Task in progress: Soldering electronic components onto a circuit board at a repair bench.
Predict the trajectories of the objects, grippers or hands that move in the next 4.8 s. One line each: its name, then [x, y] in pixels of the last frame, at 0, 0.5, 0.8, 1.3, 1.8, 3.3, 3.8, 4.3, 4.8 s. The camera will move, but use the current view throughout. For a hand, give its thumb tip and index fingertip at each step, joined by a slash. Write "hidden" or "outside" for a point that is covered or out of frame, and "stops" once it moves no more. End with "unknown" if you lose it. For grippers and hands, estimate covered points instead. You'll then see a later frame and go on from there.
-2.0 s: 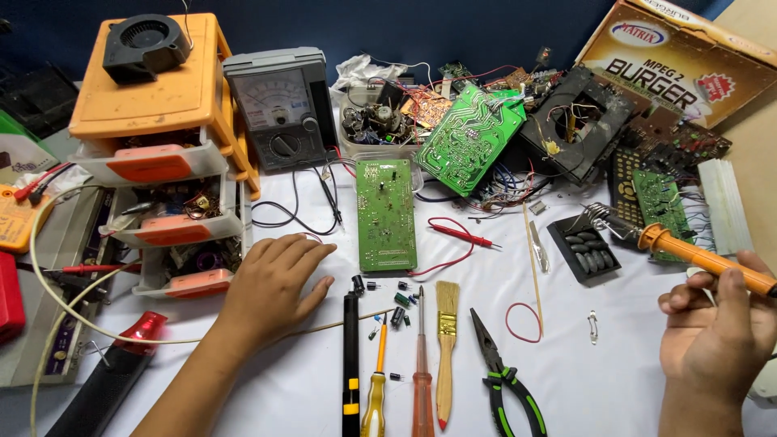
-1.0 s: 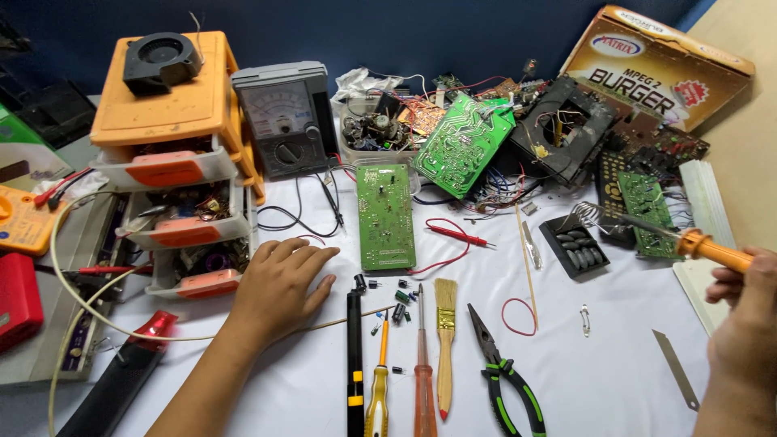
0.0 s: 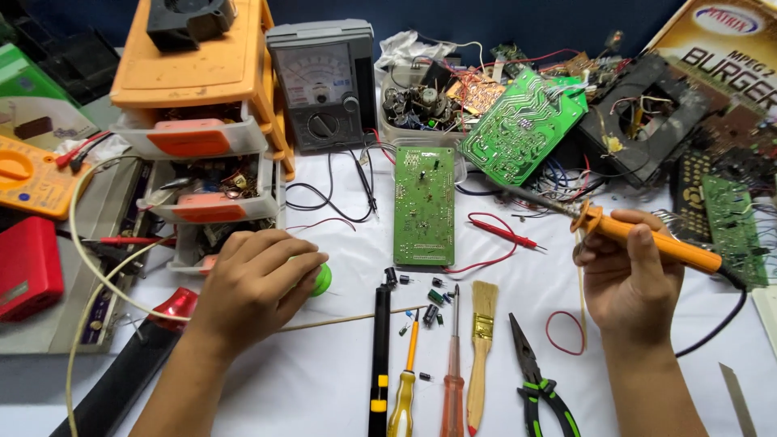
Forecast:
orange soldering iron: [613, 228] [587, 246] [583, 247] [590, 247] [599, 253] [573, 270] [569, 269] [567, 267] [558, 269]
green solder wire spool: [316, 279] [317, 266] [316, 263] [326, 286] [318, 296] [385, 248] [380, 253] [382, 250] [398, 253]
left hand: [320, 266]/[321, 260] [324, 288]/[334, 268] [326, 279]/[327, 280] [336, 294]/[340, 278] [314, 312]/[330, 275] [408, 258]/[399, 231] [396, 258]/[407, 241] [407, 253]/[411, 238] [417, 254]/[424, 248]
right hand: [642, 227]/[621, 216] [624, 241]/[595, 237] [615, 244]/[589, 239] [628, 244]/[596, 239] [632, 248]/[598, 242] [581, 267]/[568, 259] [578, 266]/[564, 259] [577, 264]/[563, 258] [565, 264]/[548, 262]

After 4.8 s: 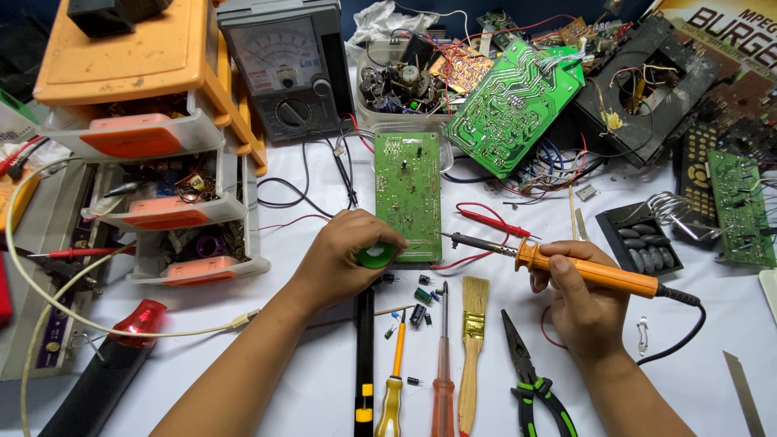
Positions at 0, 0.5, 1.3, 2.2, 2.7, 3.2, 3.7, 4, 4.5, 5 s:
green solder wire spool: [376, 251] [379, 251] [383, 254] [384, 259] [384, 259] [383, 259] [382, 259] [378, 265] [381, 272] [383, 269]
left hand: [398, 251]/[405, 246] [402, 248]/[407, 242] [397, 252]/[407, 244] [397, 256]/[406, 249] [398, 256]/[405, 249] [396, 257]/[406, 247] [398, 259]/[405, 250] [395, 262]/[403, 255] [400, 269]/[406, 262] [399, 267]/[406, 260]

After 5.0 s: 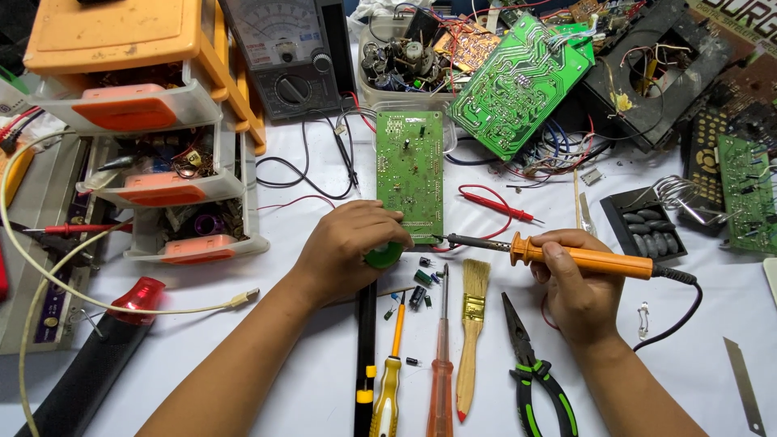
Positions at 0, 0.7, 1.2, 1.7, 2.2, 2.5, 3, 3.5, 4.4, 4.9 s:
orange soldering iron: [543, 254] [542, 254] [543, 254] [544, 255] [540, 254] [539, 256] [532, 267] [527, 273] [513, 284] [505, 290]
right hand: [551, 245]/[534, 245] [550, 247]/[533, 245] [552, 247]/[535, 245] [553, 247]/[536, 245] [545, 249]/[529, 243] [546, 250]/[530, 246] [534, 262]/[527, 256] [527, 268]/[523, 262] [508, 283]/[511, 274] [498, 286]/[499, 280]

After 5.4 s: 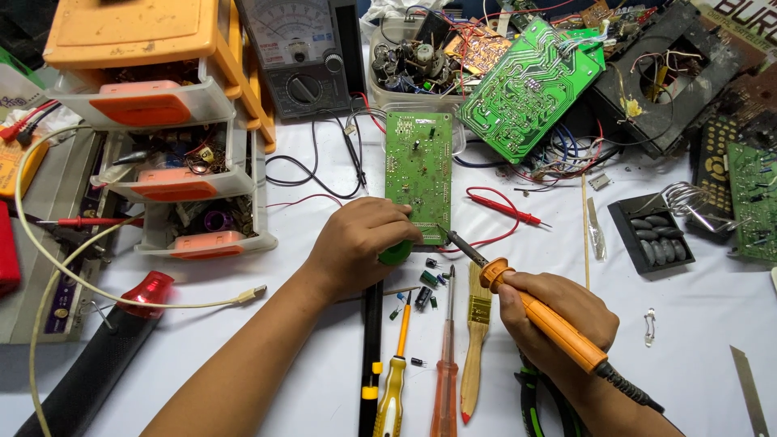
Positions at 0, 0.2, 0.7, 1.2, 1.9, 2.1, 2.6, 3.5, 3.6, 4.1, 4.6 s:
orange soldering iron: [514, 291] [514, 291] [515, 291] [516, 290] [539, 287] [543, 284] [539, 281] [524, 283] stops
right hand: [507, 286]/[507, 279] [509, 286]/[507, 279] [510, 286]/[509, 280] [511, 285]/[510, 278] [542, 278]/[538, 278] [547, 273]/[540, 272] [541, 273]/[537, 270] [521, 279]/[522, 271] stops

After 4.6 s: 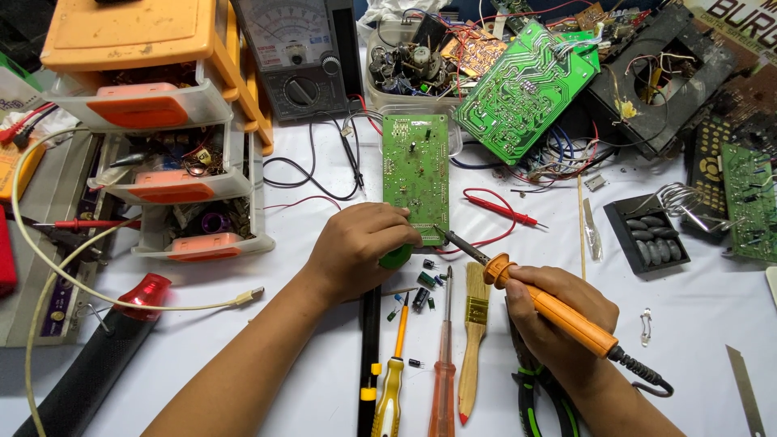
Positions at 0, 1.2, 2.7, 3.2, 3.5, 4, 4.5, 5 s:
orange soldering iron: [517, 285] [514, 290] [512, 290] [519, 291] [532, 289] [529, 294] [516, 290] [511, 290]
right hand: [515, 281]/[515, 273] [510, 287]/[509, 278] [509, 287]/[508, 278] [516, 288]/[517, 279] [533, 284]/[531, 279] [529, 288]/[526, 284] [514, 287]/[513, 278] [507, 286]/[509, 277]

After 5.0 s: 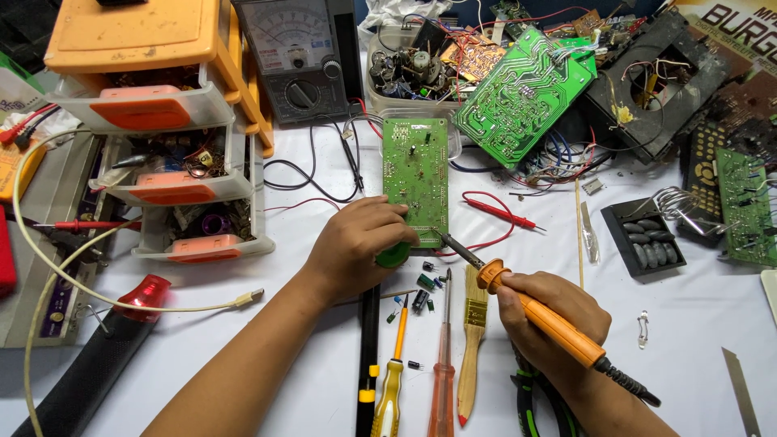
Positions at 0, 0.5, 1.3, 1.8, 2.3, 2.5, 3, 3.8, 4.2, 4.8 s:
orange soldering iron: [510, 291] [507, 292] [508, 292] [508, 292] [521, 291] [536, 289] [534, 290] [531, 289] [529, 290] [525, 297]
green solder wire spool: [391, 251] [394, 253] [396, 254] [389, 248] [387, 252] [392, 259] [397, 262] stops
left hand: [400, 245]/[411, 242] [398, 241]/[412, 241] [397, 243]/[414, 242] [394, 239]/[407, 236] [401, 243]/[408, 242] [404, 249]/[411, 248] [416, 269]/[417, 253] [415, 259]/[421, 252] stops
right hand: [506, 288]/[507, 279] [503, 289]/[502, 281] [503, 286]/[501, 284] [505, 287]/[503, 283] [519, 288]/[520, 280] [538, 281]/[532, 279] [537, 281]/[532, 279] [533, 280]/[528, 278] [531, 280]/[527, 280] [526, 292]/[520, 289]

